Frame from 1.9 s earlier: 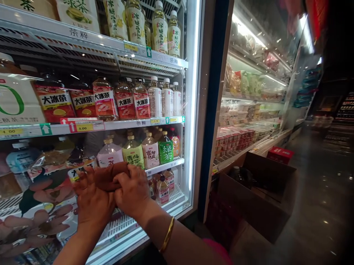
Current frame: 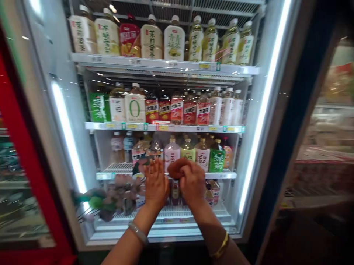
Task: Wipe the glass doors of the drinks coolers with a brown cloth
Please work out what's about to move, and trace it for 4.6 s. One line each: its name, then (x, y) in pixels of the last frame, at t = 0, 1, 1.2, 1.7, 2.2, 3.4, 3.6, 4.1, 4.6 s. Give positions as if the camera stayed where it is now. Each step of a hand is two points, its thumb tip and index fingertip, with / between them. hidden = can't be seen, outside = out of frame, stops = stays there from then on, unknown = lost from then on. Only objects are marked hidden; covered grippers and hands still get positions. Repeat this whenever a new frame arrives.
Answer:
brown cloth: (178, 169) (173, 163) (161, 157) (148, 158) (140, 159) (138, 156) (136, 156) (141, 153) (145, 151)
left hand: (164, 177)/(161, 161) (151, 172)/(147, 156) (151, 173)/(149, 156) (133, 174)/(130, 156) (132, 175)/(128, 156) (111, 163)/(100, 145) (118, 164)/(109, 145) (136, 164)/(125, 146) (155, 163)/(145, 144)
right hand: (184, 174)/(180, 171) (171, 174)/(171, 163) (160, 172)/(159, 160) (146, 173)/(142, 161) (141, 176)/(135, 162) (139, 172)/(135, 158) (135, 172)/(130, 159) (141, 168)/(138, 154) (160, 162)/(152, 156)

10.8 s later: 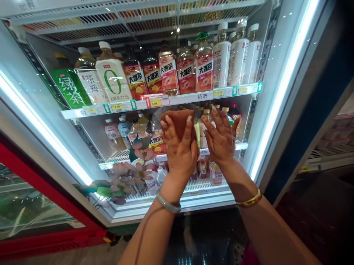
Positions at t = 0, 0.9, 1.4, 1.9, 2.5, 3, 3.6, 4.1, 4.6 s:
brown cloth: (179, 124) (203, 126) (200, 126) (204, 126) (212, 122) (223, 120) (232, 121) (241, 117) (275, 127)
left hand: (192, 141)/(191, 120) (209, 144)/(216, 123) (209, 143)/(213, 121) (217, 141)/(220, 119) (223, 139)/(231, 115) (232, 137)/(240, 114) (231, 137)/(240, 114) (239, 138)/(238, 116) (241, 144)/(246, 116)
right hand: (206, 131)/(202, 116) (224, 125)/(225, 107) (227, 125)/(224, 108) (234, 125)/(231, 109) (241, 126)/(237, 110) (252, 122)/(249, 106) (263, 119)/(273, 96) (247, 123)/(254, 103) (283, 120)/(301, 116)

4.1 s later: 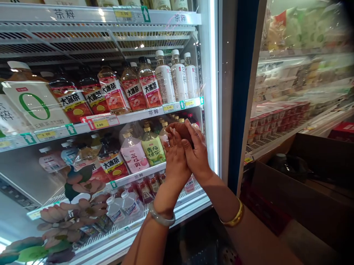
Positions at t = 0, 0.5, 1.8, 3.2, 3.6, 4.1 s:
brown cloth: (181, 133) (215, 135) (188, 138) (169, 135) (159, 137) (138, 146)
left hand: (188, 150)/(176, 134) (190, 155)/(184, 132) (183, 151)/(176, 133) (146, 153)/(134, 132) (128, 159)/(115, 137) (109, 164)/(88, 143)
right hand: (185, 138)/(188, 120) (218, 129)/(228, 125) (192, 146)/(199, 129) (169, 147)/(175, 127) (155, 148)/(162, 129) (138, 156)/(142, 136)

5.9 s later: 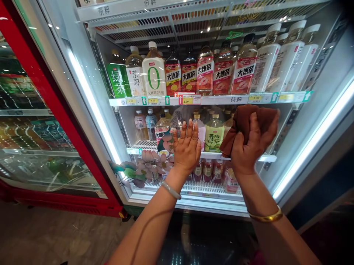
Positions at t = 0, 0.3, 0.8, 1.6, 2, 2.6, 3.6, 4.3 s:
brown cloth: (249, 127) (209, 138) (220, 140) (263, 133) (277, 131) (286, 138) (297, 145) (283, 157)
left hand: (198, 141)/(197, 124) (199, 142)/(196, 124) (207, 146)/(206, 129) (218, 149)/(221, 133) (223, 148)/(223, 132) (231, 154)/(235, 138) (250, 164)/(258, 147) (261, 172)/(267, 154)
right hand: (237, 134)/(249, 115) (207, 147)/(204, 134) (215, 148)/(215, 136) (245, 143)/(260, 126) (258, 141)/(273, 124) (267, 147)/(287, 130) (277, 154)/(295, 138) (273, 166)/(284, 151)

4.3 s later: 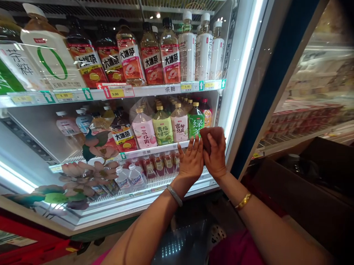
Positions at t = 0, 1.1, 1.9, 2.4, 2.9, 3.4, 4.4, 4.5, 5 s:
brown cloth: (212, 138) (220, 147) (204, 145) (199, 148) (202, 148) (189, 150) (168, 160) (162, 163) (159, 164)
left hand: (201, 154)/(201, 139) (198, 161)/(198, 145) (190, 163)/(188, 148) (177, 167)/(176, 151) (178, 167)/(175, 151) (165, 168)/(161, 152) (155, 166)/(151, 150) (154, 167)/(151, 150) (149, 167)/(144, 150)
right hand: (209, 147)/(211, 133) (212, 155)/(217, 140) (206, 153)/(203, 139) (199, 158)/(197, 142) (197, 156)/(199, 139) (183, 159)/(184, 142) (168, 167)/(165, 151) (164, 169)/(159, 154) (160, 170)/(155, 156)

